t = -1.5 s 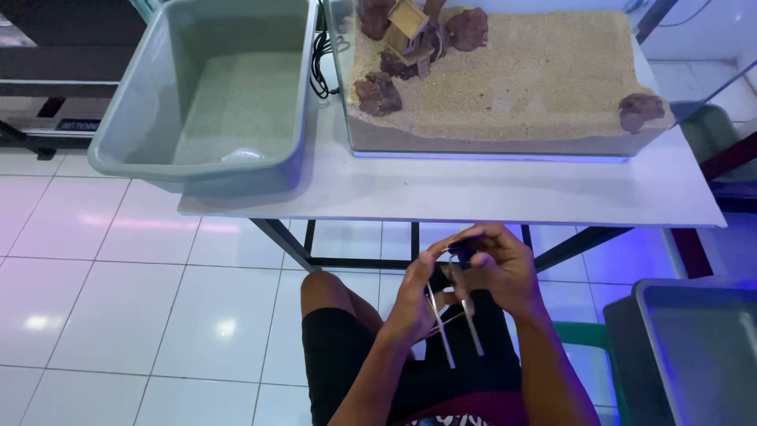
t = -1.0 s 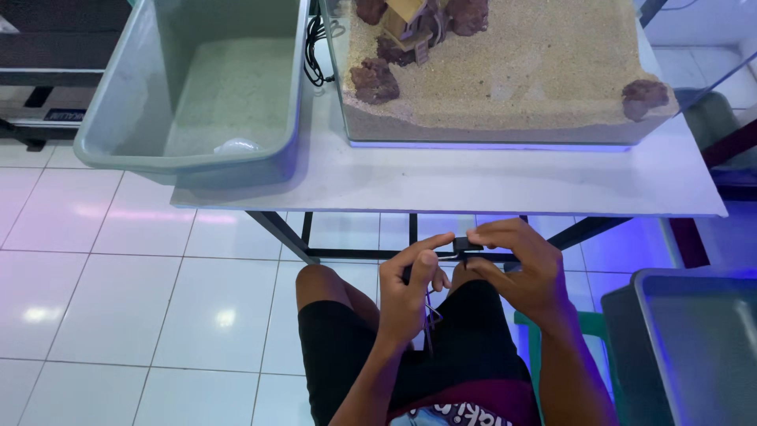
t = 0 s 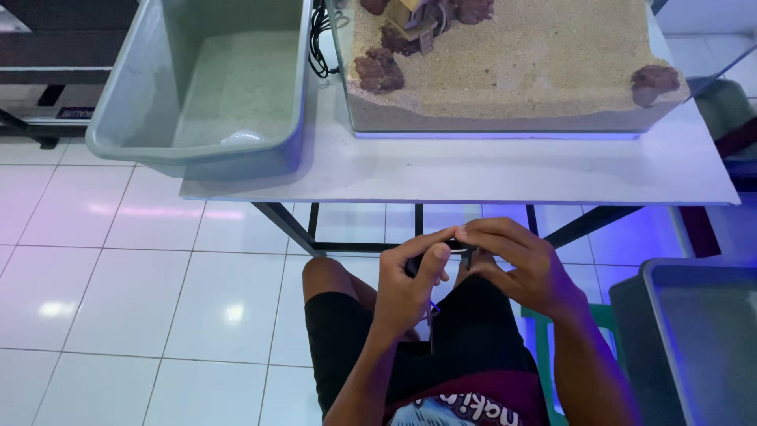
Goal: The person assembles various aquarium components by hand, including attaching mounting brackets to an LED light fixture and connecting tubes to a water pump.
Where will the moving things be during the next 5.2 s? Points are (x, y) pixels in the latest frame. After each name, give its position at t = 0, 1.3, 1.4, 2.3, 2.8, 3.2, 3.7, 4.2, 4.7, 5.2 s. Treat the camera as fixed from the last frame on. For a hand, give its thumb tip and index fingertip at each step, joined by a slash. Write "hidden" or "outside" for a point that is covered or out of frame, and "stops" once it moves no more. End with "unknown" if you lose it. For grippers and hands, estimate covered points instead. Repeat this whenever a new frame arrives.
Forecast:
black lamp bracket with wire legs: (421, 272) (427, 247) (434, 246) (439, 245) (431, 249) (432, 252) (429, 249) stops
black lamp bracket with wire legs: (464, 250) (516, 268) (497, 275) (501, 269) (493, 276) (486, 276) (473, 264) (465, 256) (461, 253) (458, 253)
left hand: (444, 246)/(457, 227) (399, 237)/(399, 188) (420, 257)/(406, 187) (432, 227)/(452, 236) (457, 248)/(463, 223) (461, 252)/(464, 232) (453, 239)/(454, 221) (448, 236)/(447, 218) (446, 237)/(445, 218) (438, 232)/(451, 222)
right hand: (467, 263)/(461, 234) (484, 251)/(476, 227) (453, 267)/(454, 233) (472, 253)/(466, 234) (475, 276)/(453, 253) (474, 281)/(456, 261) (459, 266)/(455, 237) (456, 259)/(458, 227) (456, 259)/(460, 227) (450, 255)/(450, 225)

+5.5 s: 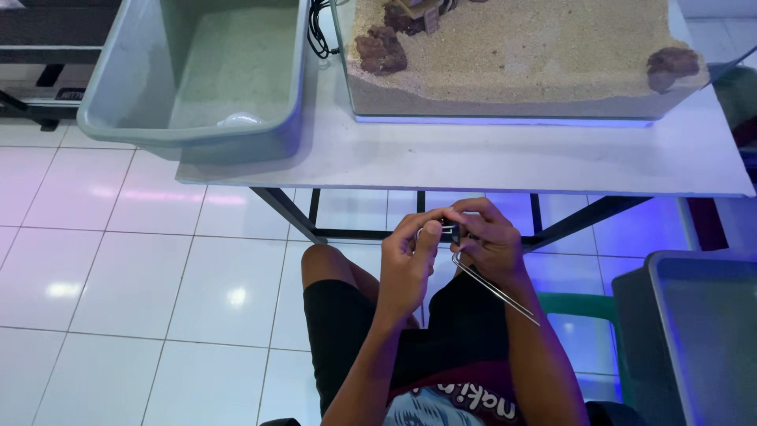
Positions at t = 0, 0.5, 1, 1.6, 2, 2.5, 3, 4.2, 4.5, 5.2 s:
black lamp bracket with wire legs: (426, 237) (409, 221) (401, 212) (423, 215) (422, 213) (468, 243) (456, 238) (443, 223) (452, 215) (598, 244)
black lamp bracket with wire legs: (457, 243) (529, 220) (471, 238) (461, 257) (506, 227) (535, 181) (482, 206) (460, 222) (463, 204) (611, 239)
left hand: (435, 221)/(451, 211) (381, 213)/(402, 194) (369, 226)/(377, 188) (408, 200)/(414, 185) (413, 208)/(411, 194) (480, 260)/(422, 197) (463, 251)/(425, 189) (435, 208)/(449, 198) (420, 184)/(453, 186) (573, 205)/(599, 230)
right hand: (450, 244)/(449, 212) (528, 208)/(530, 186) (452, 252)/(468, 198) (460, 251)/(444, 236) (502, 214)/(501, 223) (529, 171)/(537, 168) (474, 193)/(467, 193) (442, 230)/(445, 195) (457, 237)/(486, 185) (593, 266)/(635, 215)

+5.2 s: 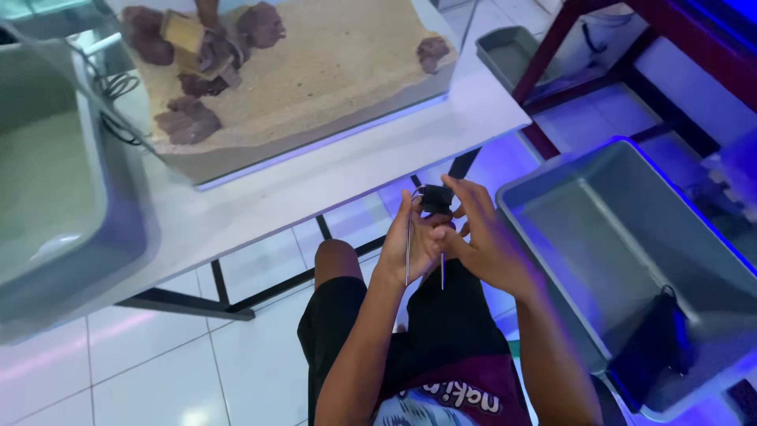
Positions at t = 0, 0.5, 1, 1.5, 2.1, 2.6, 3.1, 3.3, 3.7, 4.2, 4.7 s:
black lamp bracket with wire legs: (428, 212) (570, 231) (609, 234) (615, 245) (608, 298) (617, 295) (627, 292) (631, 291) (631, 291) (631, 291) hidden
black lamp bracket with wire legs: (436, 204) (583, 230) (621, 235) (625, 249) (617, 301) (625, 297) (633, 293) (636, 291) (636, 291) (636, 291) hidden
left hand: (404, 188)/(428, 200) (555, 206)/(559, 229) (601, 210)/(606, 236) (585, 272)/(582, 254) (584, 310)/(576, 306) (602, 302)/(602, 295) (648, 259)/(648, 256) (647, 240)/(644, 236) (540, 192)/(543, 177) (357, 216)/(364, 186) (221, 294)/(244, 225)
right hand: (437, 230)/(443, 178) (571, 233)/(580, 200) (615, 234)/(620, 210) (616, 239)/(627, 224) (608, 289)/(618, 278) (608, 284)/(625, 271) (632, 272)/(646, 247) (630, 261)/(642, 233) (537, 213)/(538, 184) (387, 249)/(373, 198) (308, 267)/(293, 230)

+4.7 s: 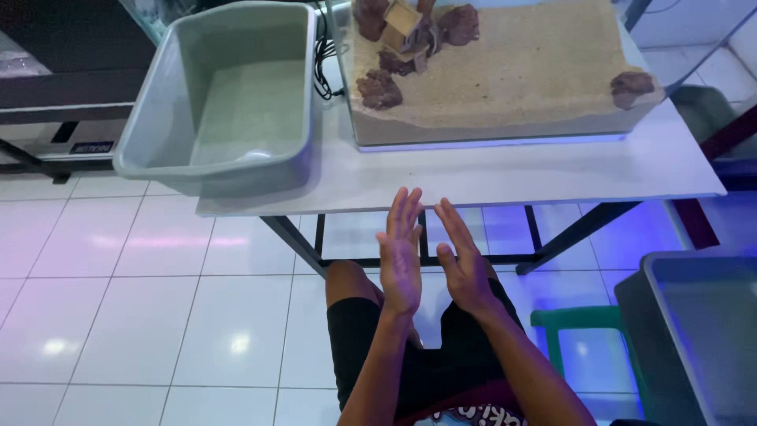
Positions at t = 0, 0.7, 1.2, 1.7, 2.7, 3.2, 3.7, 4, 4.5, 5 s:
left hand: (373, 233)/(401, 187) (413, 224)/(428, 208) (427, 148)/(438, 142) (412, 46)/(428, 46) outside outside outside outside outside unknown
right hand: (439, 244)/(434, 208) (426, 251)/(417, 222) (428, 177)/(420, 159) (419, 83)/(408, 74) outside outside outside outside outside outside

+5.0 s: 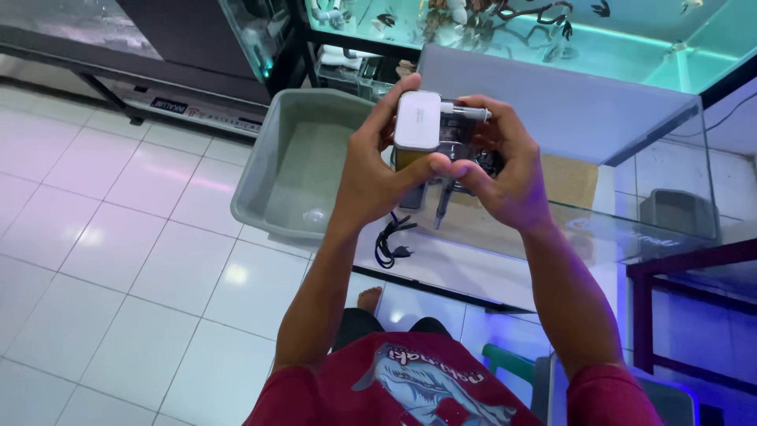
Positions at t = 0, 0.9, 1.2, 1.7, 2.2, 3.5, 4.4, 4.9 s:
aquarium filter pump with white lid: (423, 137) (424, 277) (420, 327) (411, 363) (406, 343) (396, 288) (383, 301) (386, 306)
small dark skimmer cap with stem: (486, 162) (459, 292) (449, 348) (443, 397) (437, 375) (431, 315) (406, 335) (412, 332)
gray branched intake tube: (447, 195) (439, 302) (430, 354) (426, 399) (420, 376) (425, 329) (400, 330) (400, 331)
left hand: (446, 160)/(417, 78) (437, 308)/(420, 246) (428, 365)/(417, 300) (418, 408)/(412, 340) (411, 388)/(408, 323) (392, 298)/(395, 268) (381, 324)/(385, 272) (383, 338)/(390, 277)
right hand: (450, 164)/(463, 103) (436, 302)/(448, 260) (427, 354)/(440, 312) (429, 395)/(449, 349) (423, 363)/(438, 335) (426, 331)/(443, 303) (439, 331)/(435, 303) (410, 336)/(427, 323)

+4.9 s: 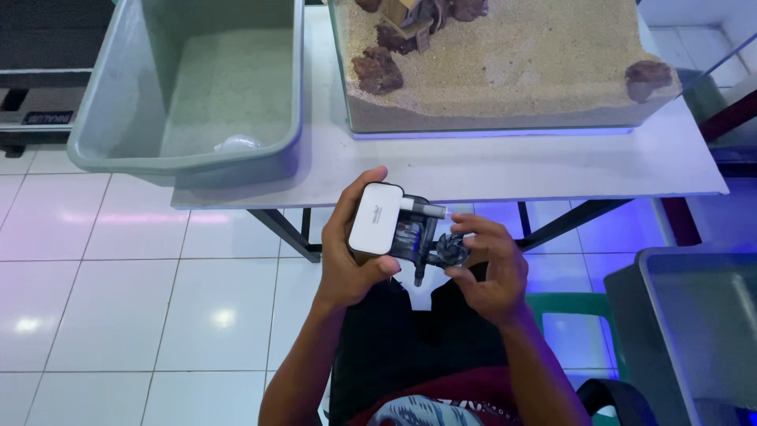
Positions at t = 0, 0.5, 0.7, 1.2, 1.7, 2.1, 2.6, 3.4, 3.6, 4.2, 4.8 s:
aquarium filter pump with white lid: (387, 227) (385, 218) (376, 205) (371, 202) (366, 197) (365, 198) (359, 199) (374, 218) (373, 223) (366, 227) (369, 230)
small dark skimmer cap with stem: (451, 248) (452, 225) (451, 195) (463, 166) (455, 154) stops
gray branched intake tube: (425, 263) (421, 254) (420, 248) (421, 247) (419, 241) (418, 239) (421, 234) (450, 227) (446, 232) (439, 237) (441, 247)
left hand: (398, 275)/(379, 172) (396, 257)/(379, 166) (381, 224)/(368, 158) (359, 189)/(364, 155) (347, 179)/(358, 150) (348, 178)/(356, 151) (342, 181)/(346, 156) (396, 240)/(380, 157) (387, 223)/(383, 163) (376, 225)/(378, 170) (377, 227)/(383, 174)
right hand: (444, 272)/(465, 240) (464, 243)/(487, 214) (486, 192)/(499, 173) (466, 166)/(476, 155) (480, 149)/(482, 139) (475, 158)/(482, 141) (455, 231)/(446, 187) (436, 227)/(429, 215) (429, 233)/(424, 226) (420, 233)/(412, 243) (425, 234)/(419, 254)

